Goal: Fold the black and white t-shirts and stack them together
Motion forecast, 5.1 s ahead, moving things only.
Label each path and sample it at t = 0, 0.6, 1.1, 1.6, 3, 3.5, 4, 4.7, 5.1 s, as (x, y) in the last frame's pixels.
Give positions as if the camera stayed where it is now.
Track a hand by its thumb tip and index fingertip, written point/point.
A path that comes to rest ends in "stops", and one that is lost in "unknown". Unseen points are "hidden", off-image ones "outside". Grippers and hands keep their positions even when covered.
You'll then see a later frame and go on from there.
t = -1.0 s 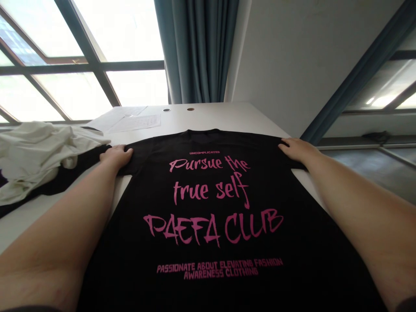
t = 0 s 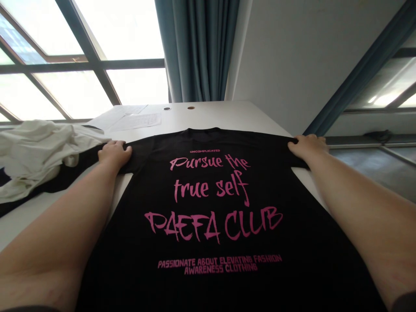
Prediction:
left hand: (132, 146)/(124, 143) (120, 166)/(117, 162) (112, 164)/(99, 166) (111, 165)/(100, 165) (112, 165)/(101, 165) (107, 160)/(99, 158) (117, 150)/(115, 144) (167, 170)/(168, 158) (172, 177)/(174, 161)
right hand: (287, 140)/(295, 139) (312, 155)/(322, 164) (305, 157)/(310, 160) (305, 148)/(301, 145) (243, 170)/(234, 158) (245, 166)/(241, 153) stops

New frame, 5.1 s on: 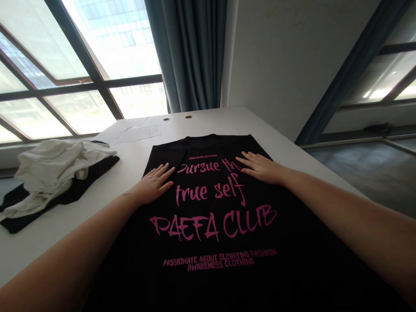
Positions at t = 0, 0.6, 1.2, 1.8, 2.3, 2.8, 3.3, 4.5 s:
black t-shirt with pink lettering: (213, 217) (213, 220) (215, 247) (207, 244) (197, 235) (194, 238) (221, 238) (229, 216)
left hand: (173, 183)/(175, 168) (172, 182)/(174, 168) (135, 270)/(145, 230) (118, 236)/(126, 217) (114, 243)/(108, 251) (84, 307)/(98, 267) outside (181, 268)/(188, 228)
right hand: (240, 170)/(235, 158) (241, 170)/(234, 159) (266, 212)/(251, 197) (185, 181)/(187, 181) (146, 165)/(151, 151) (150, 156)/(154, 154) (186, 146)/(186, 144) (178, 152)/(181, 143)

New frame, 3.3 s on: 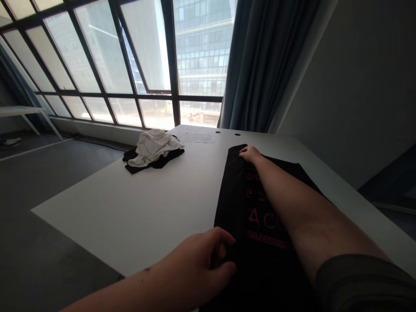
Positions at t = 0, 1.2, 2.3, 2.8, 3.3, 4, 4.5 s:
black t-shirt with pink lettering: (266, 221) (268, 218) (279, 224) (291, 223) (291, 220) (266, 214) (264, 214)
left hand: (229, 270)/(233, 248) (234, 227)/(240, 207) (245, 234)/(250, 236) outside outside (277, 290)/(297, 299) outside/(270, 291)
right hand: (240, 156)/(239, 154) (230, 158)/(232, 153) (320, 174)/(307, 176) (325, 171)/(309, 176) (319, 168)/(304, 172) (253, 163)/(252, 160) (258, 184)/(254, 181)

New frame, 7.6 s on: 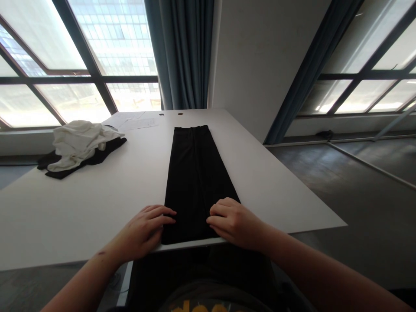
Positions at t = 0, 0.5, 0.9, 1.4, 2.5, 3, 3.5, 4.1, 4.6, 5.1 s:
black t-shirt with pink lettering: (198, 176) (199, 176) (200, 176) (200, 176) (198, 162) (197, 161) (197, 163) (197, 162) (197, 167) (198, 184)
left hand: (157, 229)/(176, 224) (157, 233)/(172, 232) (159, 228)/(177, 219) (156, 223)/(179, 211) (175, 172)/(171, 172) (178, 173)/(180, 166) (179, 183)/(179, 170) (171, 183)/(165, 185) (167, 199)/(168, 199) (172, 193)/(168, 196)
right hand: (211, 224)/(207, 225) (242, 217)/(222, 215) (243, 224)/(225, 210) (246, 210)/(223, 202) (218, 169)/(221, 170) (219, 171)/(215, 160) (207, 187)/(202, 174) (228, 181)/(233, 181) (234, 196)/(230, 192) (234, 187)/(234, 188)

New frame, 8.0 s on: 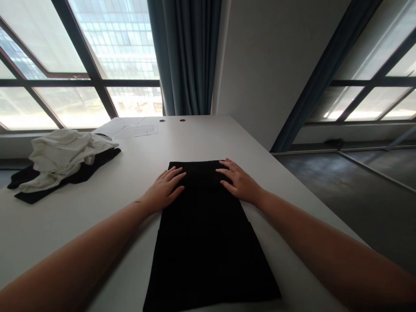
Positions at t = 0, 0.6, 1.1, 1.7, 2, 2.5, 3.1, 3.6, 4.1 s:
black t-shirt with pink lettering: (205, 227) (204, 222) (202, 206) (203, 237) (205, 234) (204, 205) (202, 205) (203, 205) (206, 207)
left hand: (183, 188)/(187, 176) (176, 309)/(195, 287) (162, 224)/(168, 231) (152, 310)/outside (144, 257)/(155, 258) (172, 175)/(172, 173) (188, 190)/(189, 178) (189, 202)/(188, 184) (182, 217)/(193, 199)
right hand: (221, 183)/(215, 175) (251, 293)/(231, 288) (239, 217)/(240, 226) (274, 283)/(270, 295) (283, 248)/(288, 254) (229, 178)/(228, 173) (213, 193)/(208, 180) (219, 188)/(216, 176) (226, 180)/(227, 174)

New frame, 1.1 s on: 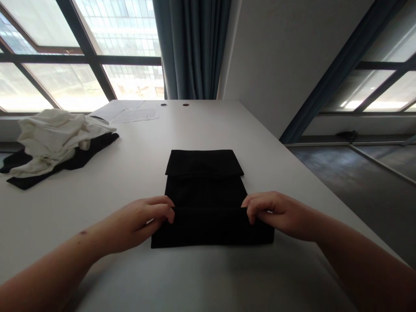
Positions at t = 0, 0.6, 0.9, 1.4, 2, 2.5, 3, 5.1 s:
black t-shirt with pink lettering: (208, 201) (211, 241) (215, 243) (208, 198) (207, 198) (207, 198) (211, 201) (247, 127)
left hand: (162, 220)/(169, 227) outside (137, 271)/(151, 269) (173, 165)/(174, 162) (191, 182)/(193, 168) (192, 195)/(191, 175) (184, 211)/(197, 191) (179, 196)/(184, 181)
right hand: (251, 216)/(252, 226) (298, 303)/outside (327, 274)/(325, 274) (238, 169)/(237, 164) (220, 187)/(214, 171) (225, 180)/(222, 166) (234, 172)/(235, 165) (258, 138)/(256, 134)

